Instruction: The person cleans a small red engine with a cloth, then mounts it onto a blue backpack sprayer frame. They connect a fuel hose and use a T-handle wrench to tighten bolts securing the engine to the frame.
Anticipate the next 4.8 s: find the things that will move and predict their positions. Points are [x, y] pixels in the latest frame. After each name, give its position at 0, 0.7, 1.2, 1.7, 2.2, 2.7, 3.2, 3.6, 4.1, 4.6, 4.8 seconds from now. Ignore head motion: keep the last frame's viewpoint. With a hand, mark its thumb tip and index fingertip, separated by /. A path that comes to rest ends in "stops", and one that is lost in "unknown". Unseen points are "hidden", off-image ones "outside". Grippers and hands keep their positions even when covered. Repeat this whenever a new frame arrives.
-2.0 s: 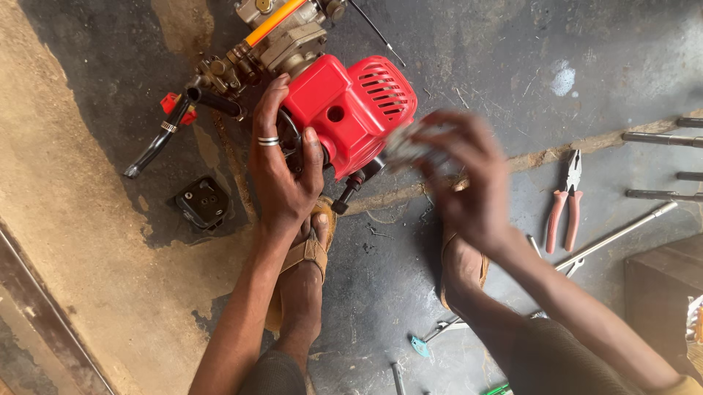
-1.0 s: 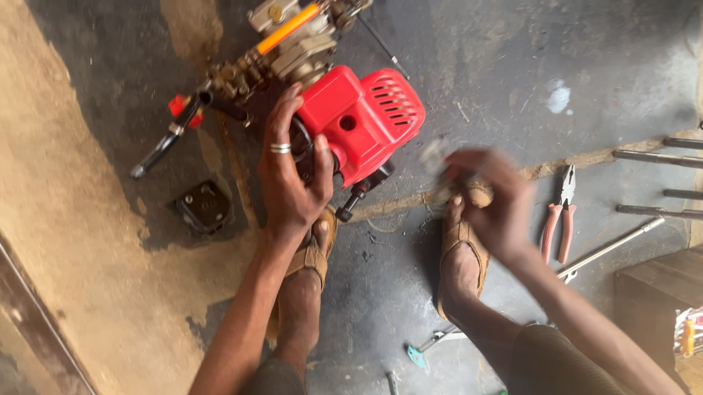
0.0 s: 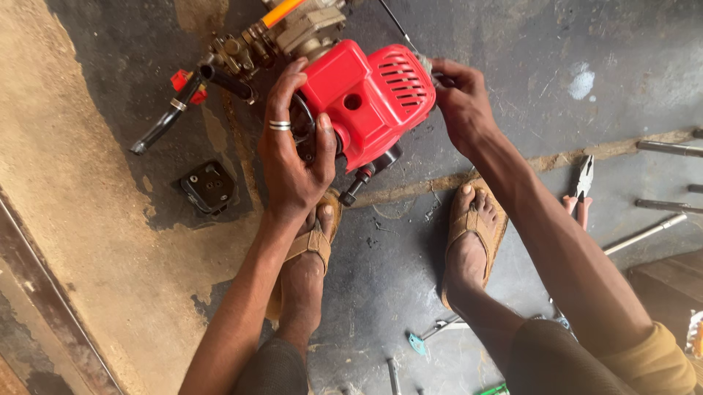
small red engine with pump: [332, 79] [330, 81] [325, 83] [325, 81] [331, 73] [355, 70] [354, 53] [338, 54] [334, 59] [336, 70] [346, 92]
small grey cloth: [426, 68] [466, 137] [395, 140] [363, 149] [404, 164] [439, 142] [424, 113] [419, 110] [435, 84] hidden hidden
left hand: [322, 115]/[300, 72] [332, 123]/[308, 83] [329, 134]/[307, 92] [327, 132]/[306, 85] [336, 200]/[278, 124] [353, 186]/[300, 126] [367, 166]/[314, 112] [359, 178]/[327, 143] [353, 173]/[296, 123] [341, 186]/[303, 133] [348, 206]/[307, 147]
right hand: [422, 83]/[417, 70] [470, 148]/[471, 129] [401, 162]/[394, 151] [384, 161]/[373, 143] [425, 179]/[410, 159] [455, 154]/[448, 126] [443, 125]/[423, 44] [411, 128]/[405, 48] [434, 86]/[421, 20] [434, 98]/[399, 12] [437, 122]/[409, 31]

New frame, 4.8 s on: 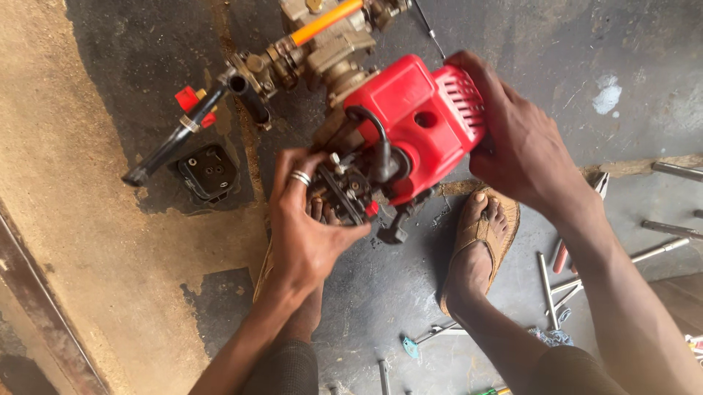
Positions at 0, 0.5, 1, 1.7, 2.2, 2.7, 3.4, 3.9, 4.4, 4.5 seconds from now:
small red engine with pump: [384, 104] [409, 166] [431, 179] [429, 168] [452, 177] [454, 172] [454, 182] [447, 185] [441, 185] [439, 182]
small grey cloth: hidden hidden hidden hidden [542, 228] [556, 240] [547, 255] [506, 271] [476, 265] [470, 276]
left hand: [371, 220]/[338, 156] [384, 275]/[365, 196] [409, 298]/[435, 226] [427, 278]/[448, 258] [431, 278]/[450, 252] [436, 270]/[455, 251] [434, 284]/[474, 233] [433, 291]/[479, 237] [432, 283]/[476, 235] [429, 283]/[472, 237]
right hand: [473, 144]/[462, 51] [468, 214]/[496, 134] [484, 256]/[491, 248] [459, 244]/[462, 227] [542, 228]/[543, 211] [541, 240]/[552, 229] [540, 264]/[555, 239] [516, 288]/[527, 264] [471, 296]/[470, 286] [474, 308]/[472, 291]

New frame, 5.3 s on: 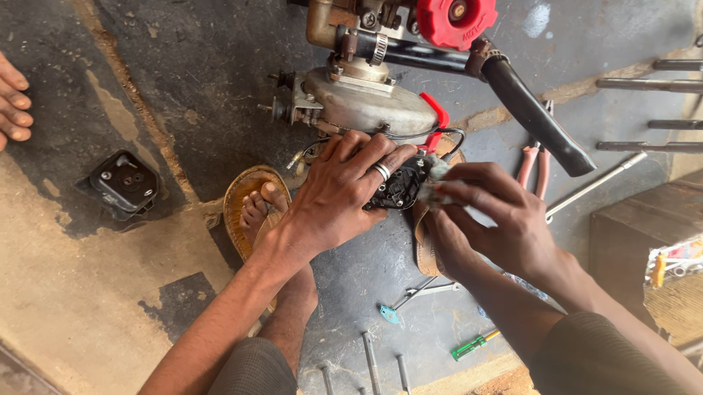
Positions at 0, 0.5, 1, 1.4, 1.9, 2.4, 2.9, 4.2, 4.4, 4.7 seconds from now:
small red engine with pump: [366, 99] [367, 99] [371, 94] [370, 93] [372, 87] [373, 87] [382, 85] [385, 81] [378, 75] [376, 76]
small grey cloth: [435, 184] [428, 180] [415, 201] [389, 200] [385, 197] [434, 276] [436, 154] [372, 141] hidden hidden
left hand: [385, 217]/[412, 146] [387, 214]/[413, 144] [389, 212]/[409, 143] [378, 196]/[409, 141] [364, 200]/[412, 130] [359, 193]/[408, 127] [380, 200]/[410, 137] [390, 192]/[387, 184] [390, 200]/[393, 177] [396, 196]/[403, 166]
right hand: [445, 207]/[439, 189] [426, 225]/[410, 203] [405, 233]/[389, 226] [395, 229]/[377, 218] [391, 228]/[378, 217] [458, 270]/[431, 263] [434, 171]/[428, 135] [392, 152]/[363, 132] [361, 154]/[326, 134] [372, 146]/[357, 141]

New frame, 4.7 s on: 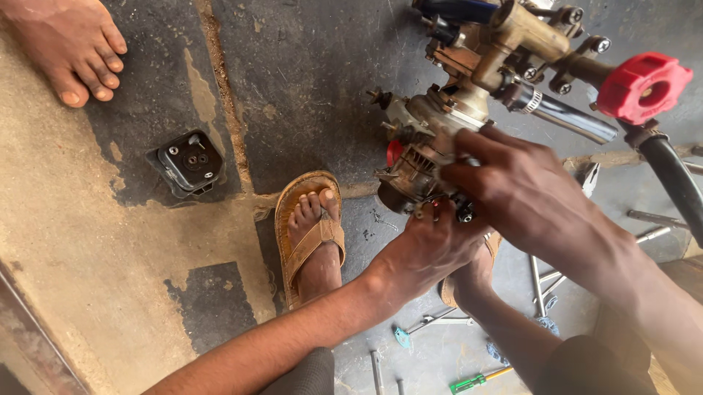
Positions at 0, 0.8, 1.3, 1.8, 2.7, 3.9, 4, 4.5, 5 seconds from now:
small red engine with pump: [456, 115] [458, 114] [461, 128] [474, 144] [482, 149] [480, 156] [481, 154] [492, 155] [484, 163]
small grey cloth: hidden hidden [508, 172] [528, 201] [555, 205] [588, 222] [542, 224] [512, 212] [540, 238]
left hand: [451, 234]/[466, 207] [452, 247]/[453, 231] [492, 223]/[505, 210] [471, 241]/[503, 211] [481, 263]/[511, 209] [483, 266]/[510, 209] [485, 267]/[513, 208] [485, 269]/[517, 209] [492, 266]/[509, 211]
right hand: [455, 185]/[441, 177] [451, 181]/[449, 182] [533, 178]/[529, 157] [540, 217]/[538, 195] [555, 229]/[545, 206] [578, 238]/[609, 221] [542, 238]/[564, 224] [512, 259]/[505, 231] [516, 242]/[518, 217]

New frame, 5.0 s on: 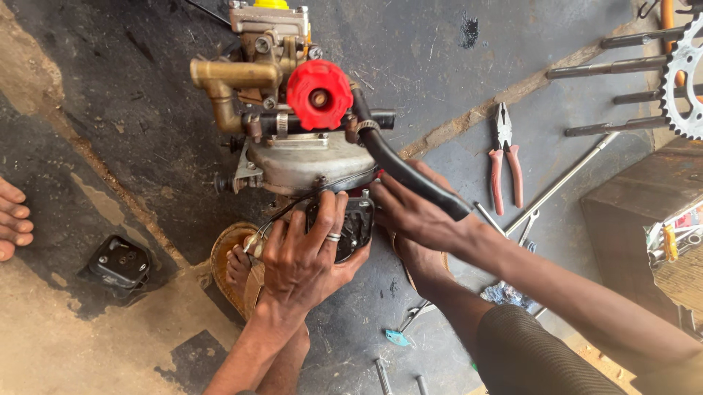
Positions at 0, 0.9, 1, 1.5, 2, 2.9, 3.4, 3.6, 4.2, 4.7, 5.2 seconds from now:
small red engine with pump: [308, 154] [312, 153] [311, 154] [274, 152] [268, 143] [257, 139] [294, 138] [309, 156] [293, 161] [279, 173] [278, 170]
small grey cloth: [400, 204] [439, 258] [456, 217] [381, 173] [367, 142] [360, 131] [411, 164] [423, 197] [375, 149] [328, 200] [357, 191]
left hand: [365, 243]/[340, 191] [356, 246]/[325, 193] [357, 248]/[322, 198] [299, 254]/[246, 205] [289, 235]/[225, 196] [253, 229]/[208, 198] [250, 229]/[230, 192] [251, 238]/[230, 192] [245, 243]/[229, 201] [233, 244]/[224, 210] [225, 242]/[216, 207]
right hand: [390, 211]/[377, 189] [435, 256]/[428, 253] [423, 233]/[430, 227] [364, 127]/[347, 126] [306, 81]/[287, 107] [289, 94]/[274, 102] [359, 103]/[341, 108] [383, 129]/[362, 134] [379, 184]/[359, 153] [347, 219]/[318, 186] [357, 212]/[332, 181]

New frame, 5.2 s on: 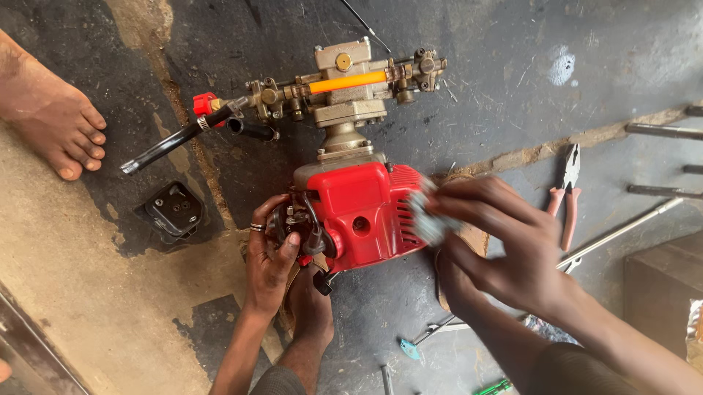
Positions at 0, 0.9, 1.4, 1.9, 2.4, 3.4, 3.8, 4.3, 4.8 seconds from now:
small red engine with pump: [349, 176] [367, 166] [367, 166] [375, 187] [436, 142] [613, 96] [622, 89] stops
small grey cloth: [428, 216] [523, 214] [516, 221] stops
left hand: [296, 236]/[286, 198] [270, 342]/[280, 293] [290, 314]/[280, 286] [324, 275]/[301, 201] [382, 206]/[362, 168] outside outside outside [267, 9]/[260, 8]
right hand: [444, 242]/[435, 208] [533, 222]/[532, 199] [500, 209]/[487, 204] [453, 189]/[424, 175] [514, 131]/[498, 139] [680, 142]/[654, 132] outside/[676, 161] outside/[663, 128] [592, 165]/[633, 131]

